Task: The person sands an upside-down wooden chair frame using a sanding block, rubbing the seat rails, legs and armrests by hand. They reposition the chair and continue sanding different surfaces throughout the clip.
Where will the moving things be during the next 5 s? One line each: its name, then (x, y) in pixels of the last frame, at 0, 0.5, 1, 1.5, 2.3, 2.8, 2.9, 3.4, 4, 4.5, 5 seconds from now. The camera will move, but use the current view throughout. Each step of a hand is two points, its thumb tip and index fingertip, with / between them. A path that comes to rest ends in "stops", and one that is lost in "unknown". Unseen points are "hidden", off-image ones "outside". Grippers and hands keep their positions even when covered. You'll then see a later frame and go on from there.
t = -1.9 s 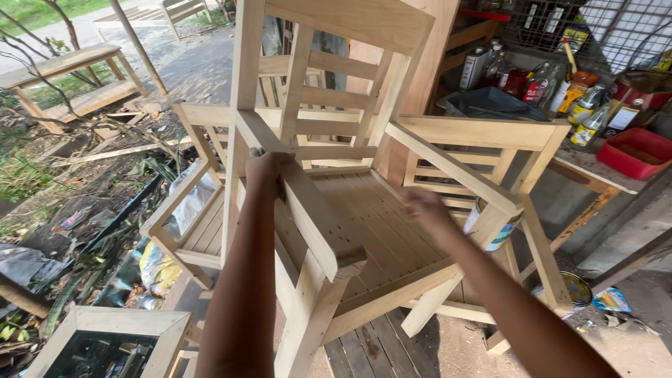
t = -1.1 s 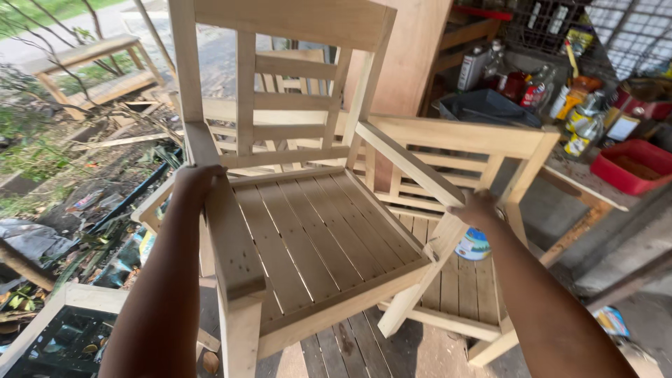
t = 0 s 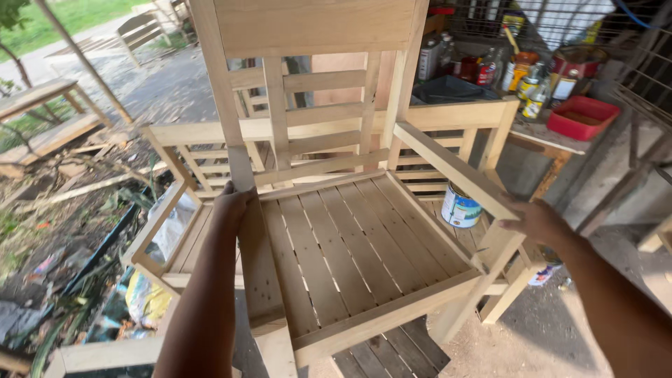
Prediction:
wooden armchair: (336, 205) (378, 214) (365, 193) (357, 189) (352, 186) (363, 189) (359, 187) (355, 185) (348, 181) stops
dark sandpaper sanding block: (227, 190) (219, 192) (210, 194) (200, 196) (234, 196) (236, 181) (232, 179) (230, 180) (360, 209) (291, 205) (348, 205)
left hand: (257, 184)/(250, 175) (290, 179)/(291, 175) (278, 160)/(268, 162) (217, 187)/(198, 176) (256, 197)/(231, 176) (257, 187)/(233, 165) (254, 184)/(230, 162) (254, 188)/(220, 161) (366, 210)/(372, 192) (288, 207)/(297, 192) (348, 207)/(364, 188)
right hand: (493, 225)/(496, 192) (565, 245)/(572, 211) (538, 191)/(557, 187) (530, 154)/(549, 148) (476, 186)/(507, 177) (483, 186)/(519, 176) (479, 186)/(519, 174) (475, 182)/(507, 175) (460, 174)/(491, 169) (451, 171)/(482, 165) (416, 216)/(434, 173)

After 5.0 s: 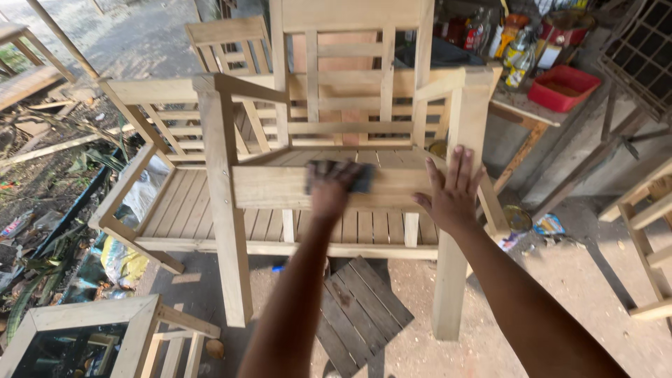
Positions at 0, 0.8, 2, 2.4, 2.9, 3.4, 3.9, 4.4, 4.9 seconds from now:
wooden armchair: (349, 155) (349, 157) (358, 158) (355, 159) (358, 157) (358, 156) (360, 156) (365, 156) (367, 157)
dark sandpaper sanding block: (346, 177) (271, 178) (315, 177) (289, 176) (339, 180) (379, 186) (290, 179) (427, 187) (396, 188)
left hand: (346, 179)/(362, 162) (278, 179)/(284, 158) (313, 175)/(323, 176) (286, 173)/(297, 171) (330, 182)/(346, 175) (373, 187)/(387, 170) (288, 184)/(298, 169) (427, 193)/(445, 177) (393, 192)/(422, 175)
right hand: (410, 189)/(430, 148) (388, 225)/(381, 177) (389, 226)/(406, 169) (388, 227)/(404, 170) (390, 226)/(406, 169) (395, 229)/(415, 169) (393, 216)/(408, 167) (475, 170)/(514, 136) (475, 170)/(508, 135)

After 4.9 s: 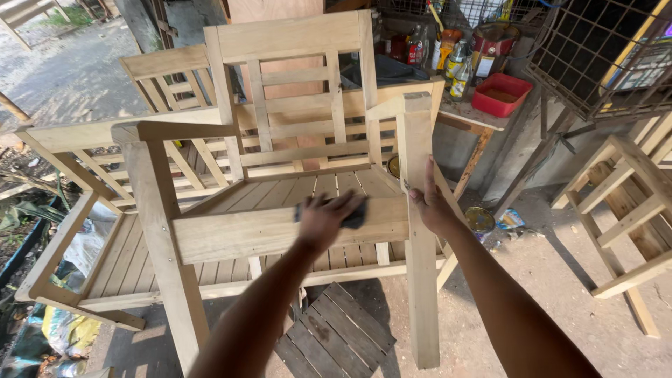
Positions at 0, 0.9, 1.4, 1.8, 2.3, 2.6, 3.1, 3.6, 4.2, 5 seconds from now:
dark sandpaper sanding block: (338, 213) (335, 209) (361, 205) (267, 219) (367, 211) (312, 222) (351, 214) (372, 212) (346, 218) (375, 223)
left hand: (337, 217)/(361, 198) (343, 209)/(363, 191) (355, 209)/(377, 194) (271, 217)/(292, 203) (372, 213)/(396, 200) (331, 225)/(352, 208) (368, 220)/(388, 203) (375, 216)/(391, 193) (373, 219)/(393, 200) (388, 234)/(407, 213)

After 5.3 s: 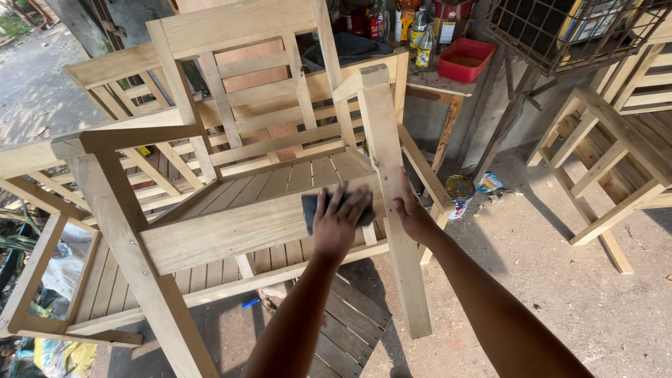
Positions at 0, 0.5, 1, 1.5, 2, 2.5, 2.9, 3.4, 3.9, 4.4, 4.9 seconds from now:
wooden armchair: (275, 176) (277, 177) (278, 174) (276, 173) (278, 172) (281, 174) (281, 172) (283, 171) (285, 170) stops
dark sandpaper sanding block: (336, 210) (342, 195) (342, 204) (339, 197) (343, 217) (350, 188) (348, 181) (347, 190) (349, 195) (344, 176) (351, 202)
left hand: (352, 213)/(367, 196) (358, 205)/(370, 186) (357, 202)/(367, 183) (357, 198)/(369, 180) (367, 216)/(380, 202) (358, 211)/(384, 205) (365, 192)/(375, 185) (371, 193)/(381, 175) (372, 192)/(383, 178) (370, 179)/(375, 167) (381, 204)/(385, 194)

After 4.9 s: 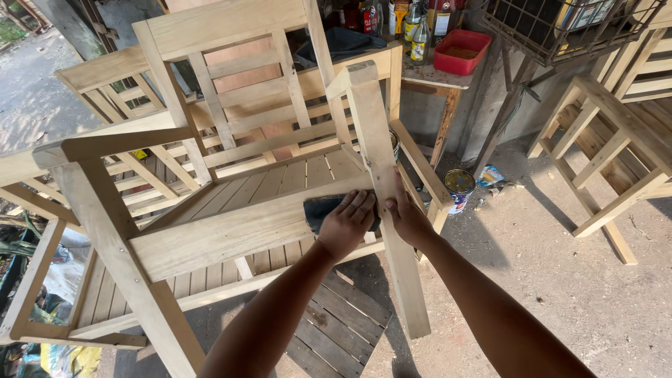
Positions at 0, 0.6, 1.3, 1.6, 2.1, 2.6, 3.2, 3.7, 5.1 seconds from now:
dark sandpaper sanding block: (336, 212) (334, 178) (360, 170) (361, 177) (371, 212) (373, 208) (368, 191) (369, 197) (261, 229)
left hand: (366, 214)/(370, 204) (334, 185)/(332, 180) (361, 174)/(358, 170) (359, 171)/(355, 174) (371, 203)/(372, 202) (373, 198)/(369, 197) (376, 204)/(369, 196) (378, 211)/(369, 197) (270, 219)/(270, 222)
right hand: (387, 201)/(398, 168) (385, 196)/(397, 163) (382, 203)/(394, 169) (382, 203)/(392, 169) (383, 203)/(393, 169) (386, 208)/(394, 170) (387, 207)/(397, 171) (388, 211)/(398, 173) (377, 207)/(370, 157)

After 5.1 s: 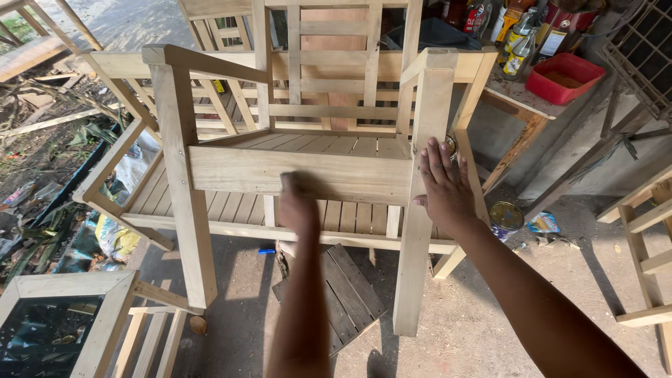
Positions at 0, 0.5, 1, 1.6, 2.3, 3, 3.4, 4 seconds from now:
dark sandpaper sanding block: (299, 184) (322, 174) (366, 185) (353, 169) (238, 175) (267, 170) (284, 171) (241, 178)
left hand: (311, 178)/(309, 180) (334, 182)/(332, 175) (382, 183)/(391, 159) (375, 183)/(388, 165) (285, 167)/(281, 149) (298, 158)/(299, 155) (285, 178)/(285, 160) (251, 176)/(251, 157)
right hand: (413, 201)/(425, 151) (402, 219)/(423, 151) (402, 224)/(424, 155) (405, 223)/(428, 156) (404, 219)/(437, 161) (339, 219)/(360, 159) stops

